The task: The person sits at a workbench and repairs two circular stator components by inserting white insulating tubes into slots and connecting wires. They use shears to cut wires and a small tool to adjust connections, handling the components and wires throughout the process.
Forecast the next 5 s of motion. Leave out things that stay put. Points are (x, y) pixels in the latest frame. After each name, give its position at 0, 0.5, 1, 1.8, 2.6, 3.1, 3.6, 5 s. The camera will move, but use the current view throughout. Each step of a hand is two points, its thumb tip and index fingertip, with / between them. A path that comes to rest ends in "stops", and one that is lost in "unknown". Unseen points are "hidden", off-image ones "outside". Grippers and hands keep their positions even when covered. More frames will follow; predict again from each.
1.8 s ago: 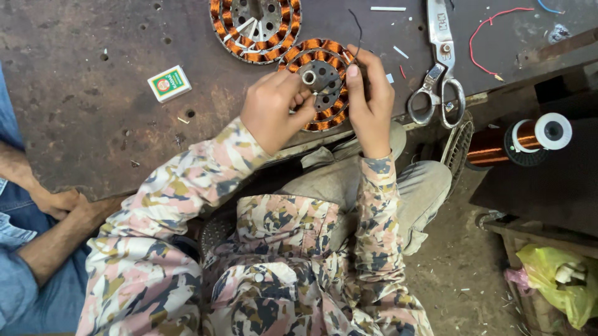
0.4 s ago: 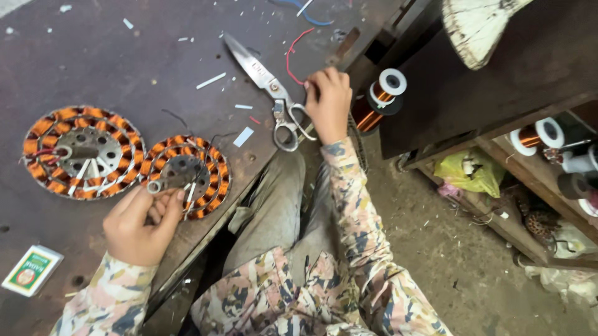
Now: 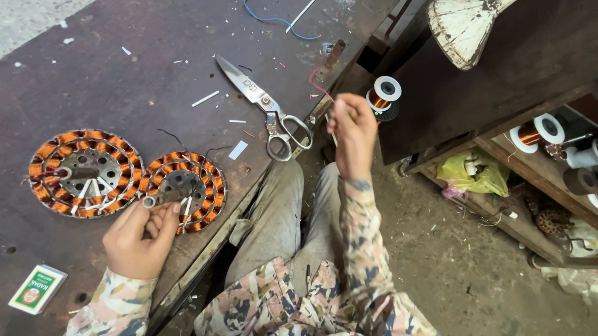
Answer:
short red wire: (320, 87) (346, 203) (336, 253) hidden hidden hidden hidden outside
white insulating tube: (206, 98) (206, 98) (206, 98) hidden (276, 221) (263, 210) (266, 210) (354, 290)
left hand: (175, 207)/(168, 201) (175, 206)/(166, 207) (177, 206)/(168, 201) (220, 103)/(219, 91) (276, 224)/(274, 217) (270, 216)/(268, 209) (273, 216)/(270, 208) (385, 312)/(381, 324)
right hand: (339, 104)/(337, 100) (347, 184)/(347, 174) (312, 205)/(308, 199) (271, 212)/(266, 213) (279, 222)/(272, 220) (279, 216)/(272, 217) (279, 216)/(273, 213) (353, 250)/(359, 232)

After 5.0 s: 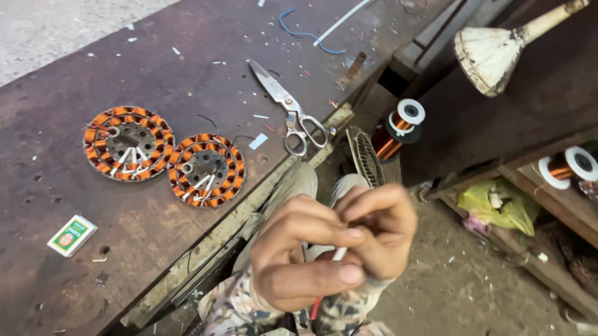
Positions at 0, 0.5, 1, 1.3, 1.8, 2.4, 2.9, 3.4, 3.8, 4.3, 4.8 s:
short red wire: (316, 307) (327, 261) (336, 224) (307, 230) (327, 232) (352, 235) (374, 264) (373, 259) (366, 254) (341, 235) (323, 220)
white insulating tube: (339, 254) (350, 282) (330, 251) (303, 262) (383, 291) (370, 284) (369, 289) (368, 286) (363, 281) (340, 181) hidden
left hand: (365, 270)/(353, 264) (346, 314)/(350, 313) (338, 310)/(325, 297) (314, 292)/(314, 292) (367, 291)/(376, 289) (363, 296)/(372, 291) (364, 290)/(369, 287) (365, 285)/(370, 282) (366, 282)/(370, 280) (312, 181)/(309, 171) (339, 186)/(339, 172)
right hand: (346, 224)/(353, 208) (355, 247)/(344, 243) (344, 226)/(337, 213) (316, 233)/(306, 220) (390, 288)/(374, 255) (354, 247)/(349, 238) (339, 245)/(357, 247) (361, 239)/(355, 246) (359, 233)/(359, 234) (355, 182)/(348, 179) (346, 195)/(343, 178)

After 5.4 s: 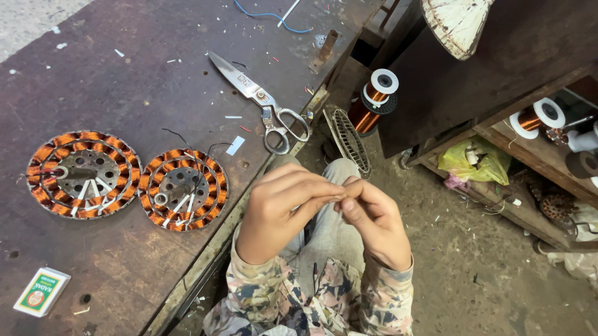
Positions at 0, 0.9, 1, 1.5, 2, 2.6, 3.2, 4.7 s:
short red wire: (338, 202) (338, 196) (342, 193) (347, 195) (347, 192) (345, 191) hidden (346, 207)
left hand: (332, 198)/(335, 186) (331, 196)/(333, 186) (333, 195)/(333, 185) (339, 194)/(337, 186) (340, 194)/(335, 185) (338, 191)/(331, 184) (338, 190)/(330, 181) (340, 176)/(333, 167)
right hand: (345, 199)/(340, 204) (343, 199)/(337, 203) (346, 199)/(342, 201) (354, 199)/(353, 197) (349, 199)/(352, 197) (349, 197)/(350, 194) (346, 196)/(347, 192) (355, 174)/(348, 169)

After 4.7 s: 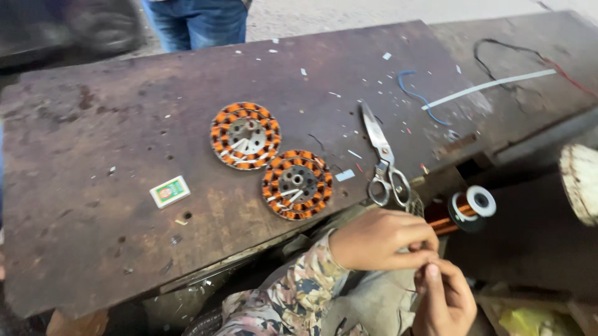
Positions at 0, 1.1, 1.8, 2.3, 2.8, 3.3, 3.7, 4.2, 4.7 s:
short red wire: (412, 294) hidden hidden hidden (398, 306) (402, 283) hidden hidden hidden
left hand: (431, 260)/(427, 249) (424, 255)/(418, 246) (428, 252)/(418, 241) (422, 262)/(422, 257) (424, 265)/(425, 259) (423, 254)/(420, 246) (419, 251)/(417, 242) (420, 254)/(416, 245) (382, 240)/(376, 228)
right hand: (431, 269)/(427, 261) (433, 259)/(428, 256) (421, 261)/(427, 258) (428, 264)/(423, 259) (424, 266)/(416, 259) (423, 259)/(420, 248) (425, 254)/(416, 251) (425, 253)/(410, 256) (384, 238)/(385, 233)

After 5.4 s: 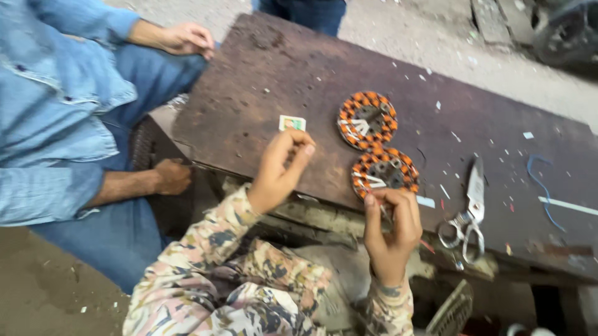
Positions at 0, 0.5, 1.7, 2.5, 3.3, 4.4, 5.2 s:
short red wire: hidden (366, 211) (360, 208) (363, 195) hidden hidden (358, 200)
left hand: (311, 151)/(310, 149) (358, 205)/(356, 181) (340, 210)/(341, 195) (353, 203)/(354, 193) (363, 187)/(360, 179) (363, 192)/(361, 185) (352, 205)/(352, 203)
right hand: (370, 195)/(376, 195) (371, 221)/(374, 219) (363, 212)/(368, 210) (367, 199)/(372, 193) (359, 197)/(370, 187) (364, 197)/(370, 191) (363, 204)/(366, 200)

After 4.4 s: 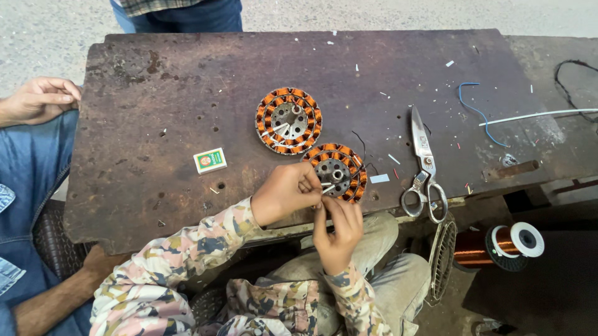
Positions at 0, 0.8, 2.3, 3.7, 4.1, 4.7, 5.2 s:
left hand: (319, 196)/(315, 190) (312, 219)/(312, 215) (315, 209)/(318, 200) (319, 204)/(320, 196) (313, 203)/(314, 194) (308, 214)/(311, 203) (300, 222)/(304, 212)
right hand: (322, 204)/(325, 197) (323, 212)/(325, 208) (317, 215)/(323, 211) (318, 215)/(322, 210) (320, 215)/(322, 211) (312, 216)/(317, 209) (314, 213)/(318, 210)

